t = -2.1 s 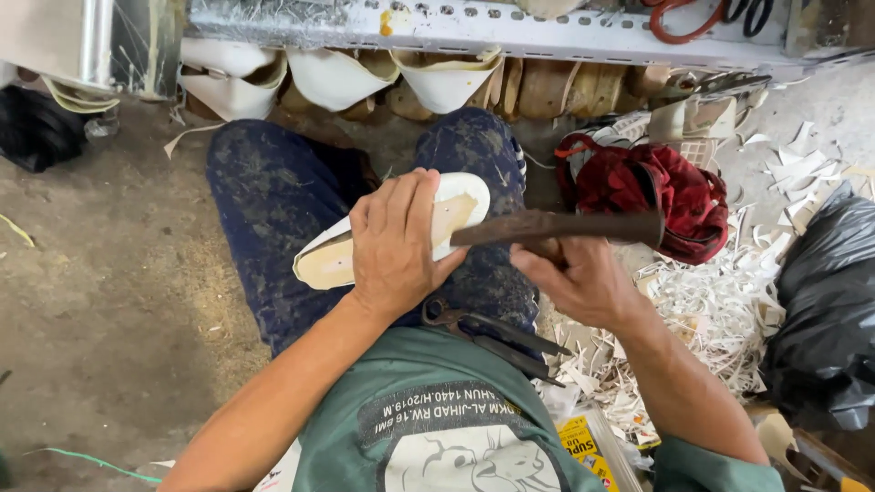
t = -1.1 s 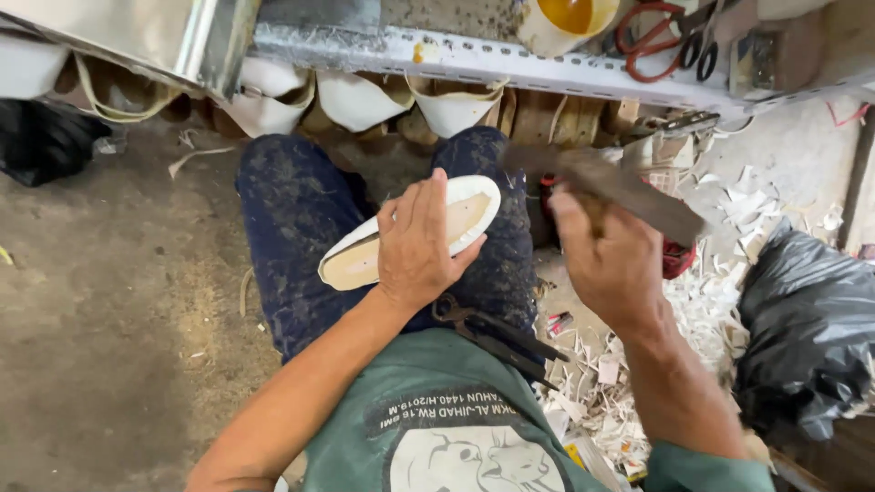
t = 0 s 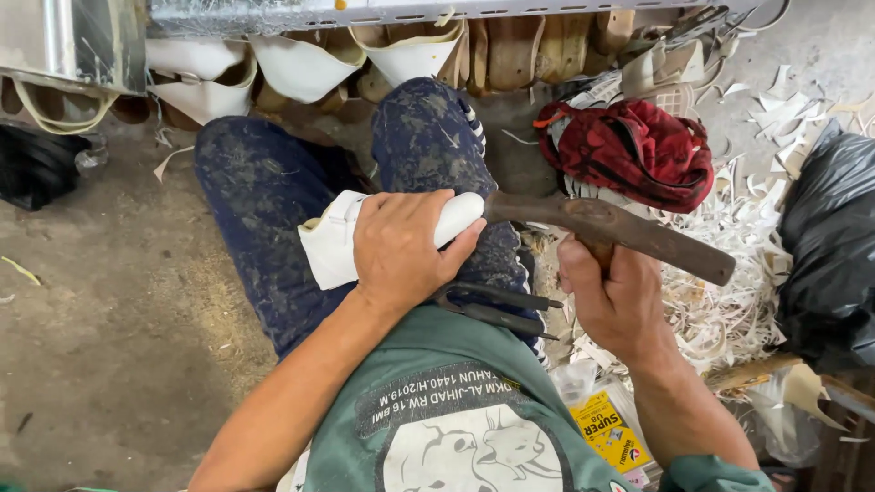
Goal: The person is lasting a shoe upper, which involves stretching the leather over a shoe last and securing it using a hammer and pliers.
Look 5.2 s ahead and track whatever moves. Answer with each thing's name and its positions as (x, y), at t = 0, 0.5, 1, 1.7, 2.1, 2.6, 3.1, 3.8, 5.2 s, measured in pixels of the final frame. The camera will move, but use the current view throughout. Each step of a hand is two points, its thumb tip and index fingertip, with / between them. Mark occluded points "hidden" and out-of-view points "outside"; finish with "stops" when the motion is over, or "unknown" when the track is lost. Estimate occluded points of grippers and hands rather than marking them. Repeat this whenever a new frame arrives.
white shoe upper on last, partly lasted: (390, 238) (391, 237) (392, 232) (398, 223) (399, 223) (398, 219) (394, 233) (370, 268) (351, 250)
cobbler's hammer with wooden handle: (599, 227) (559, 237) (588, 186) (591, 204) (578, 208) (567, 190) (580, 160) (580, 295) (506, 223)
left hand: (480, 226)/(451, 196) (476, 224)/(451, 197) (478, 222)/(451, 197) (470, 233)/(456, 195) (464, 224)/(456, 198) (461, 219)/(451, 194) (442, 257)/(440, 212) (429, 295)/(419, 255) (380, 266)/(385, 228)
right hand: (557, 239)/(556, 246) (520, 241)/(525, 227) (537, 202)/(550, 236) (547, 215)/(565, 234) (527, 225)/(535, 199) (520, 217)/(526, 197) (544, 189)/(561, 224) (529, 313)/(528, 273) (478, 238)/(482, 217)

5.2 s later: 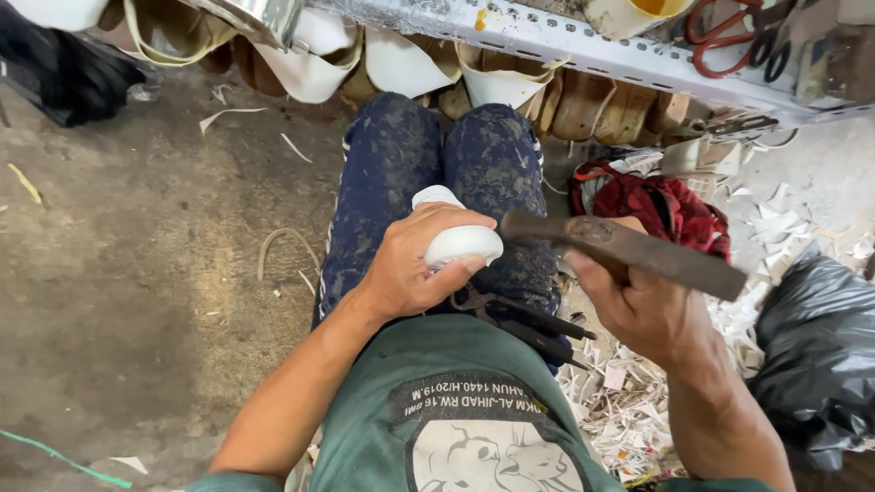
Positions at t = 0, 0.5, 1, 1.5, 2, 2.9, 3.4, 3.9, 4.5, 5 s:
white shoe upper on last, partly lasted: (455, 235) (454, 231) (474, 232) (461, 228) (455, 231) (466, 211) (465, 218) (513, 218) (527, 209) (452, 160)
cobbler's hammer with wooden handle: (608, 246) (594, 231) (599, 241) (628, 210) (623, 185) (512, 9) stops
black lasting pliers: (520, 321) (520, 321) (520, 321) (520, 321) (520, 321) (513, 313) (568, 305) (557, 294) (582, 288) (504, 209)
left hand: (480, 256)/(490, 224) (471, 253)/(473, 217) (510, 251)/(511, 224) (487, 251)/(491, 218) (457, 263)/(470, 215) (486, 171)/(479, 145) (497, 189)/(468, 117) (514, 247)/(530, 168) (523, 241)/(545, 163) (453, 125)/(440, 44)
right hand: (575, 253)/(581, 236) (542, 261)/(554, 229) (560, 263)/(565, 235) (580, 235)/(575, 249) (588, 195)/(585, 239) (532, 279)/(543, 282) (580, 321)/(536, 325) (572, 342)/(546, 296) (585, 330)/(587, 361) (506, 239)/(486, 235)

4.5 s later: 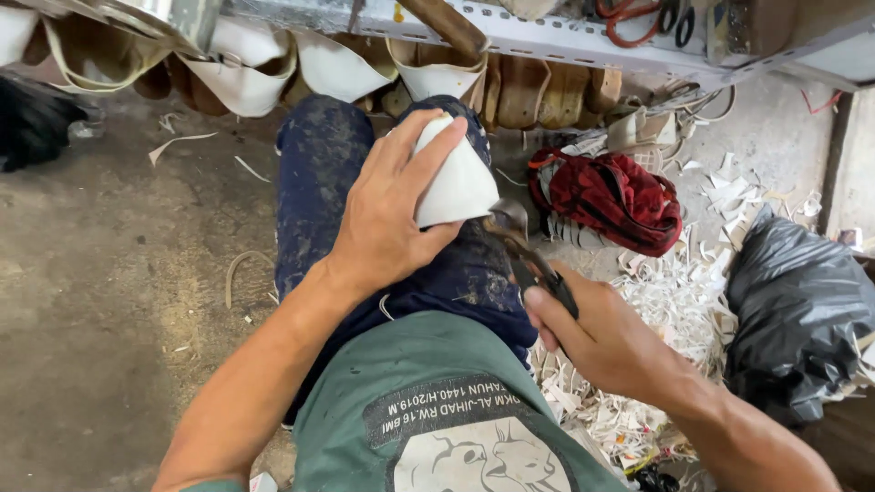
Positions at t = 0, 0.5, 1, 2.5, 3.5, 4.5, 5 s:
white shoe upper on last, partly lasted: (451, 178) (375, 141) (414, 293) (373, 117) (380, 122) (364, 135) (364, 144)
black lasting pliers: (528, 257) (436, 186) (466, 147) (451, 227) (432, 168) (437, 201) (492, 301)
left hand: (457, 213)/(455, 127) (370, 106)/(343, 27) (416, 202)/(406, 163) (386, 149)/(341, 35) (381, 28)/(393, 20) (388, 137)/(330, 79) (382, 145)/(318, 78)
right hand: (528, 291)/(535, 322) (437, 210)/(421, 212) (429, 210)/(456, 167) (453, 252)/(438, 220) (425, 190)/(427, 208) (430, 218)/(422, 228) (496, 306)/(490, 257)

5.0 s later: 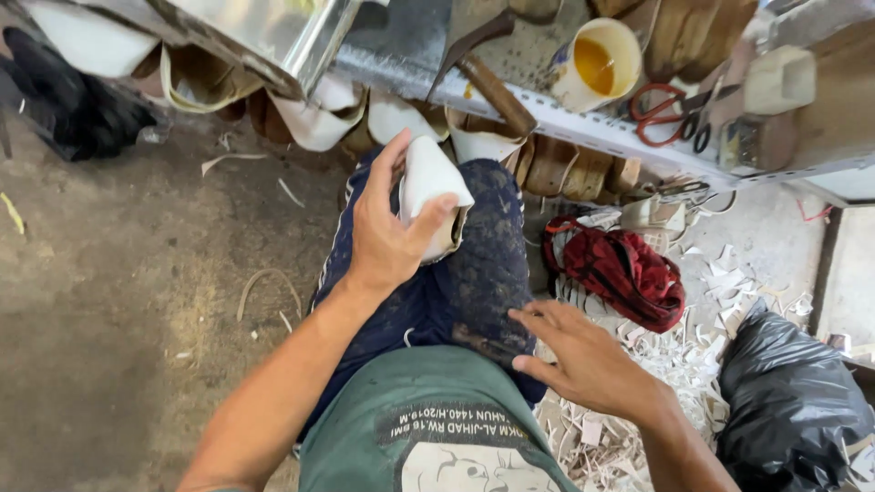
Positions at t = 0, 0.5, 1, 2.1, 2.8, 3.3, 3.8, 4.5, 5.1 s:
white shoe upper on last, partly lasted: (433, 195) (470, 209) (442, 224) (456, 217) (443, 223) (437, 237) (440, 235) (425, 266) (432, 266)
white strap shoe on last, fully lasted: hidden outside (586, 66) (567, 354) (610, 334) (641, 282) (642, 279) (602, 274) outside
left hand: (450, 199)/(405, 137) (499, 237)/(474, 173) (509, 252)/(514, 190) (509, 271)/(534, 186) (502, 284)/(527, 202) (486, 298)/(509, 237) (487, 285)/(507, 238) (430, 188)/(431, 173) (448, 193)/(452, 180)
right hand: (519, 353)/(515, 308) outside (683, 126)/(632, 100) (591, 338)/(581, 330) (613, 313)/(610, 294) (624, 271)/(603, 248) (620, 270)/(599, 247) (684, 276)/(634, 228) outside

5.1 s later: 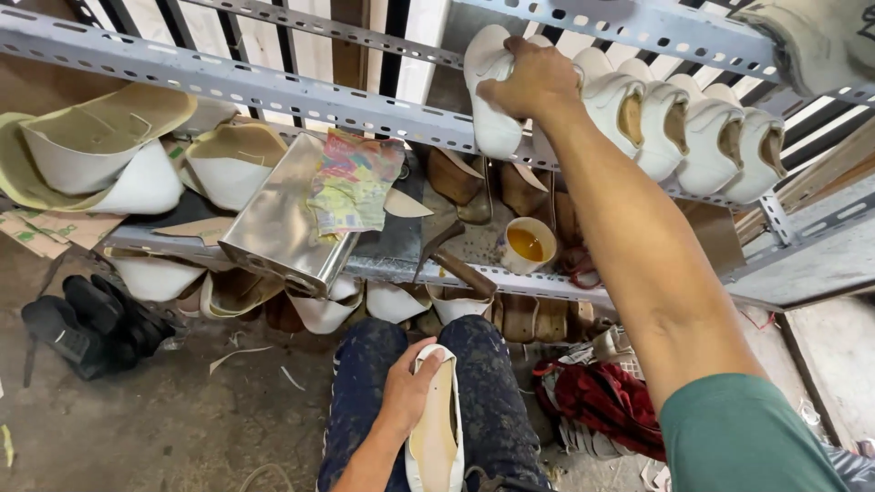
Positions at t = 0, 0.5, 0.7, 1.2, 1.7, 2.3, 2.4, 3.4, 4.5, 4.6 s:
white shoe upper on last, partly lasted: (435, 421) (440, 423) (443, 417) (447, 413) (448, 410) (446, 415) (447, 408) (436, 390) (441, 372) (439, 359)
cobbler's hammer with wooden handle: (454, 262) (448, 256) (455, 260) (518, 390) (501, 377) (487, 369) (526, 359) (547, 296) (470, 264) (470, 264)
black lasting pliers: (489, 481) (489, 481) (489, 481) (489, 481) (489, 481) (489, 481) (489, 481) (489, 481) (521, 486) (526, 477)
white strap shoe on last, fully lasted: (495, 93) (501, 135) hidden hidden hidden hidden hidden hidden hidden hidden
left hand: (439, 352)/(440, 341) (451, 353)/(443, 336) (452, 354)/(444, 334) (446, 359)/(447, 332) (429, 351)/(449, 332) (471, 376)/(445, 336) (458, 368)/(438, 333) (458, 375)/(450, 330) (441, 390)/(433, 366) (435, 374)/(424, 349)
right hand: (485, 87)/(511, 43) (445, 266)/(459, 254) (452, 275)/(463, 261) (496, 391)/(501, 380) (484, 384)/(487, 381) (475, 376)/(475, 369) (499, 367)/(502, 371) (525, 301)/(521, 312) outside/(528, 490) (536, 490)/(528, 479)

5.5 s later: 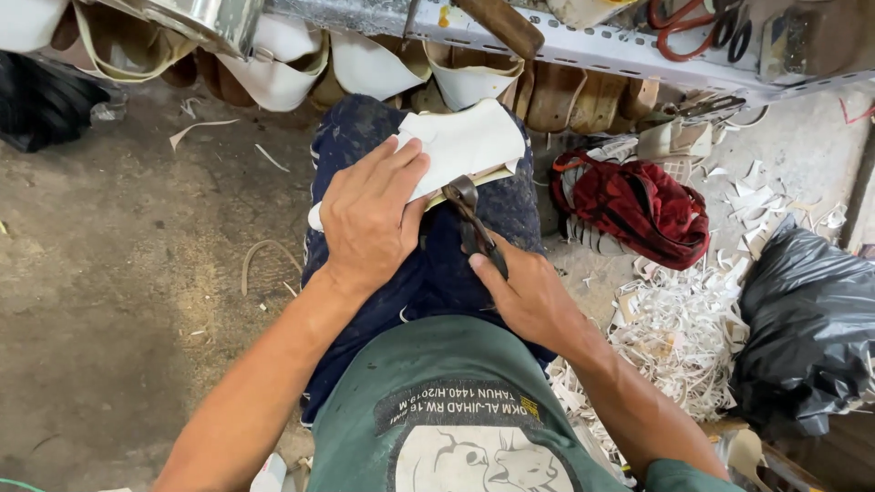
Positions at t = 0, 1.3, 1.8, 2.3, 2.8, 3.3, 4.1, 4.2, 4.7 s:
white shoe upper on last, partly lasted: (431, 161) (437, 144) (435, 129) (433, 134) (439, 161) (444, 148) (433, 156) stops
black lasting pliers: (476, 228) (485, 185) (471, 168) (467, 186) (473, 236) (484, 218) (523, 175) (483, 183) (479, 197)
left hand: (435, 184)/(428, 162) (440, 158)/(435, 130) (428, 146)/(430, 113) (418, 162)/(410, 80) (459, 195)/(453, 130) (460, 148)/(455, 109) (448, 147)/(447, 105) (445, 150)/(449, 105) (439, 166)/(451, 115)
right hand: (474, 258)/(478, 230) (492, 234)/(497, 245) (475, 211)/(484, 200) (469, 223)/(471, 227) (466, 253)/(473, 264) (486, 250)/(474, 227) (498, 211)/(512, 162) (491, 217)/(495, 164) (478, 226)/(483, 175)

